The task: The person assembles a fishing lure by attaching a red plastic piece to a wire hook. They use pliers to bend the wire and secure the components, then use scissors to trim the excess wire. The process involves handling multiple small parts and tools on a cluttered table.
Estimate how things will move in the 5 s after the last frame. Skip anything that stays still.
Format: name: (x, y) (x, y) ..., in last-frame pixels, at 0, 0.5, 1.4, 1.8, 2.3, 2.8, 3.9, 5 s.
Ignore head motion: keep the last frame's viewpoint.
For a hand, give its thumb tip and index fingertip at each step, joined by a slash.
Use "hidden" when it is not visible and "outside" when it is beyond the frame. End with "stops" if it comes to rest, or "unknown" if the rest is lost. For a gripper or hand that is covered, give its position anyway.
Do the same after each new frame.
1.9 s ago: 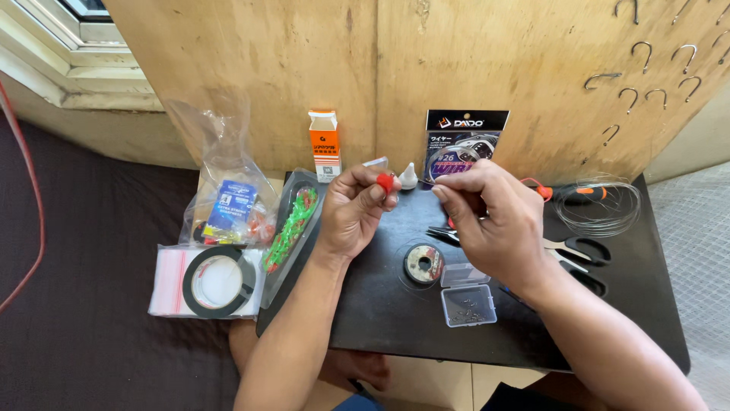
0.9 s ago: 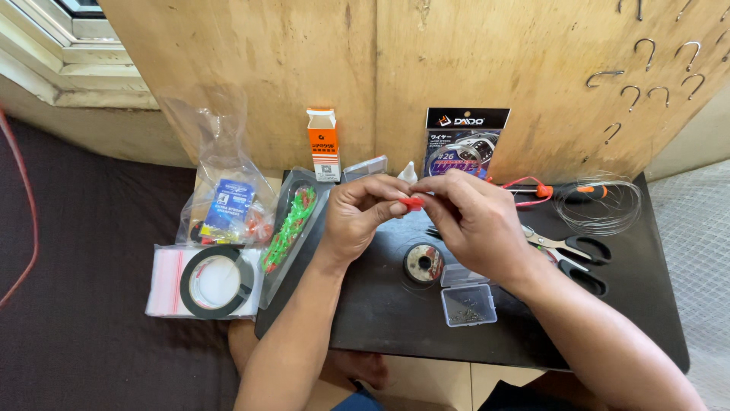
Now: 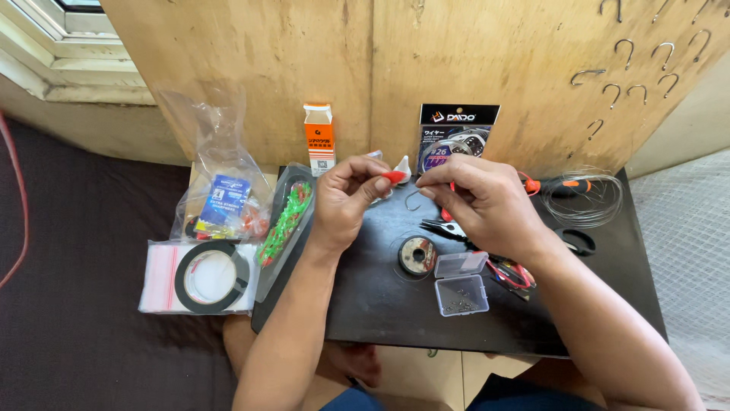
small red plastic strip: (392, 177) (430, 192) (193, 151) (186, 156) (187, 158) (347, 195) (484, 190) (470, 192)
silver fishing hook: (412, 200) (421, 204) (493, 175) (502, 181) (512, 185) (494, 199) (479, 200) (467, 207)
left hand: (388, 180)/(385, 174) (420, 194)/(418, 187) (194, 158)/(185, 160) (187, 163)/(178, 165) (186, 165)/(178, 167) (335, 193)/(332, 192) (470, 190)/(468, 183) (460, 194)/(458, 191)
right hand: (423, 186)/(421, 182) (437, 187)/(434, 181) (513, 166)/(512, 169) (520, 173)/(515, 176) (527, 174)/(523, 181) (511, 187)/(506, 192) (484, 195)/(484, 184) (475, 204)/(476, 199)

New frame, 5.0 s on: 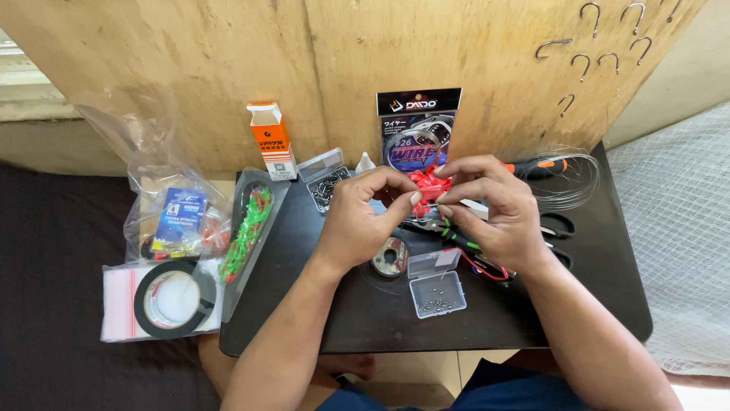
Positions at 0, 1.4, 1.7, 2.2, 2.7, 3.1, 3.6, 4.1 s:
small red plastic strip: (430, 192) (433, 200) (427, 209) (421, 205) (426, 249) (386, 174) (325, 144) (426, 207)
silver fishing hook: (427, 209) (430, 211) (429, 217) (423, 214) (440, 194) (434, 201) (448, 177) (446, 183)
left hand: (420, 194)/(418, 191) (424, 201)/(429, 194) (423, 213)/(434, 196) (418, 198)/(424, 196) (426, 242)/(430, 241) (380, 166)/(383, 163) (317, 140)/(315, 146) (422, 202)/(422, 202)
right hand: (435, 205)/(436, 200) (441, 208)/(449, 199) (438, 218)/(447, 211) (437, 213)/(443, 210) (456, 196)/(464, 189) (449, 199)/(454, 194) (465, 178)/(469, 175) (463, 183)/(468, 178)

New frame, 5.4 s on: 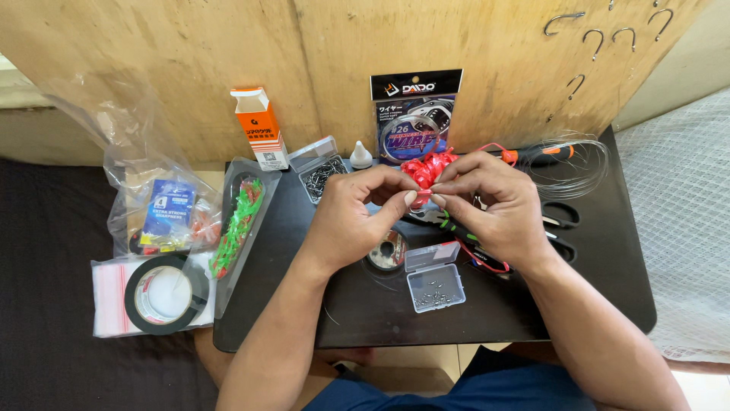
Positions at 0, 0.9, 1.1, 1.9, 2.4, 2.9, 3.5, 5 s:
small red plastic strip: (422, 198) (407, 200) (407, 202) (417, 206) (415, 210) (401, 207) (404, 210) (414, 219)
left hand: (414, 194)/(417, 189) (419, 198)/(422, 190) (418, 199)/(424, 191) (412, 192)/(418, 193) (421, 211)/(421, 205) (418, 208)/(415, 203) (417, 208)/(417, 204) (413, 217)/(412, 224)
right hand: (431, 197)/(436, 189) (432, 196)/(429, 189) (431, 198)/(431, 190) (427, 203)/(427, 202) (424, 204)/(422, 205) (424, 204)/(422, 200) (427, 203)/(426, 202) (420, 213)/(421, 211)

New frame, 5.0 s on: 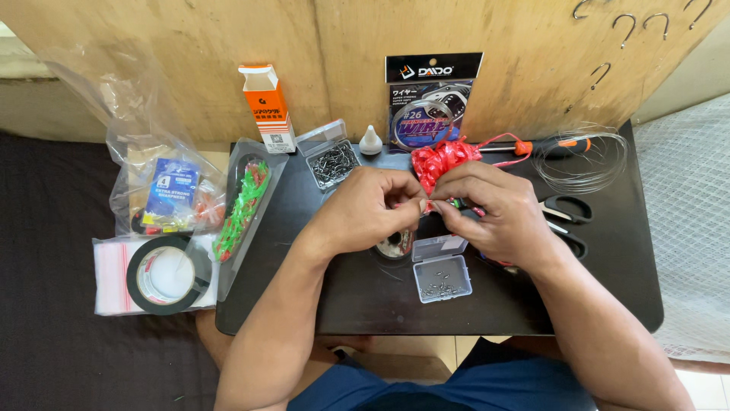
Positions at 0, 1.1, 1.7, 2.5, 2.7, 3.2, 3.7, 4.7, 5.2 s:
small red plastic strip: (425, 207) (424, 209) (425, 207) (419, 201) (423, 196) (433, 193) (426, 188) (438, 172) (445, 175)
left hand: (424, 205)/(423, 212) (419, 211)/(418, 215) (423, 212)/(416, 213) (413, 215)/(431, 192) (417, 208)/(428, 187) (437, 199)/(448, 181) (416, 194)/(425, 171) (424, 169)/(424, 158) (436, 176)/(436, 166)
right hand: (432, 201)/(433, 198) (433, 206)/(431, 203) (431, 205)/(431, 201) (438, 198)/(437, 199) (440, 195)/(441, 194) (445, 190)/(446, 191) (446, 189)/(447, 188) (476, 153)/(479, 156) (464, 158)/(472, 163)

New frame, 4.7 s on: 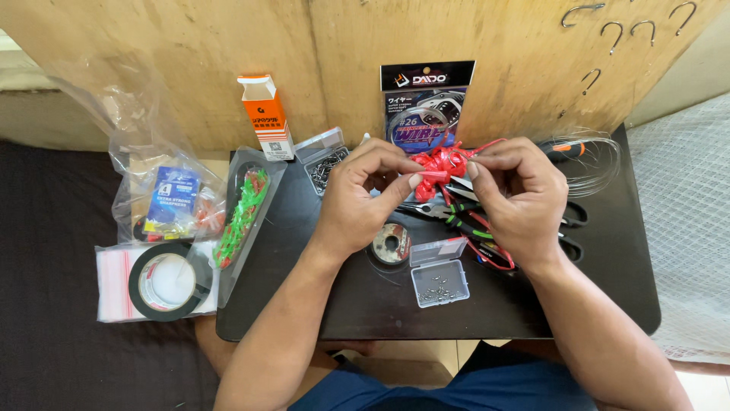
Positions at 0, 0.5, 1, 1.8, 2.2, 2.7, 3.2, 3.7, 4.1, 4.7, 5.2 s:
small red plastic strip: (433, 178) (440, 181) (436, 176) (434, 182) (438, 181) (436, 178) (446, 179) (449, 184) (446, 183) (428, 184) (434, 177)
left hand: (420, 175)/(420, 164) (431, 182)/(431, 173) (424, 175)/(423, 168) (431, 184)/(430, 178) (435, 182)/(437, 181) (430, 181)/(431, 179) (435, 181)/(452, 177) (438, 179)/(451, 172) (436, 178)/(447, 169) (434, 189)/(414, 157) (437, 182)/(423, 171)
right hand: (470, 160)/(473, 162) (459, 165)/(467, 169) (451, 178)/(454, 175) (463, 163)/(468, 167) (447, 171)/(456, 177) (444, 176)/(450, 179) (447, 172)/(454, 178) (451, 170)/(456, 175) (450, 172)/(454, 176) (442, 183)/(448, 183) (455, 172)/(457, 172)

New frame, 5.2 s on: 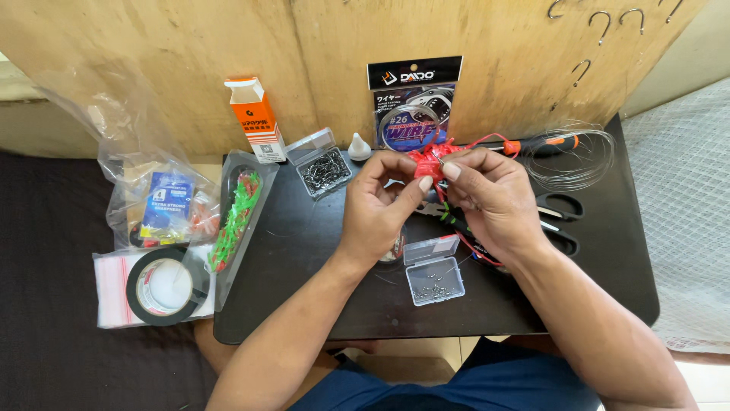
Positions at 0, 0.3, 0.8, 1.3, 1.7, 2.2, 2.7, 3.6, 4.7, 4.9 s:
small red plastic strip: (427, 175) (425, 172) (426, 189) (421, 188) (425, 195) (422, 195) (421, 195) (420, 200) (428, 206) (426, 205)
silver fishing hook: (421, 176) (420, 175) (418, 173) (420, 172) (427, 171) (425, 174) (425, 176) (427, 185) (431, 192) (431, 190)
left hand: (429, 180)/(415, 169) (426, 175)/(414, 173) (420, 183)/(412, 181) (421, 177)/(416, 170) (426, 184)/(426, 171) (420, 187)/(426, 174) (420, 187)/(427, 174) (420, 193)/(427, 180) (428, 200)/(433, 181) (425, 199)/(432, 184)
right hand: (447, 169)/(449, 169) (441, 172)/(443, 170) (428, 179)/(432, 177) (459, 155)/(463, 157) (439, 173)/(445, 168) (437, 178)/(443, 169) (435, 178)/(442, 172) (438, 185)/(442, 185) (441, 190)/(447, 190) (442, 189)/(447, 189)

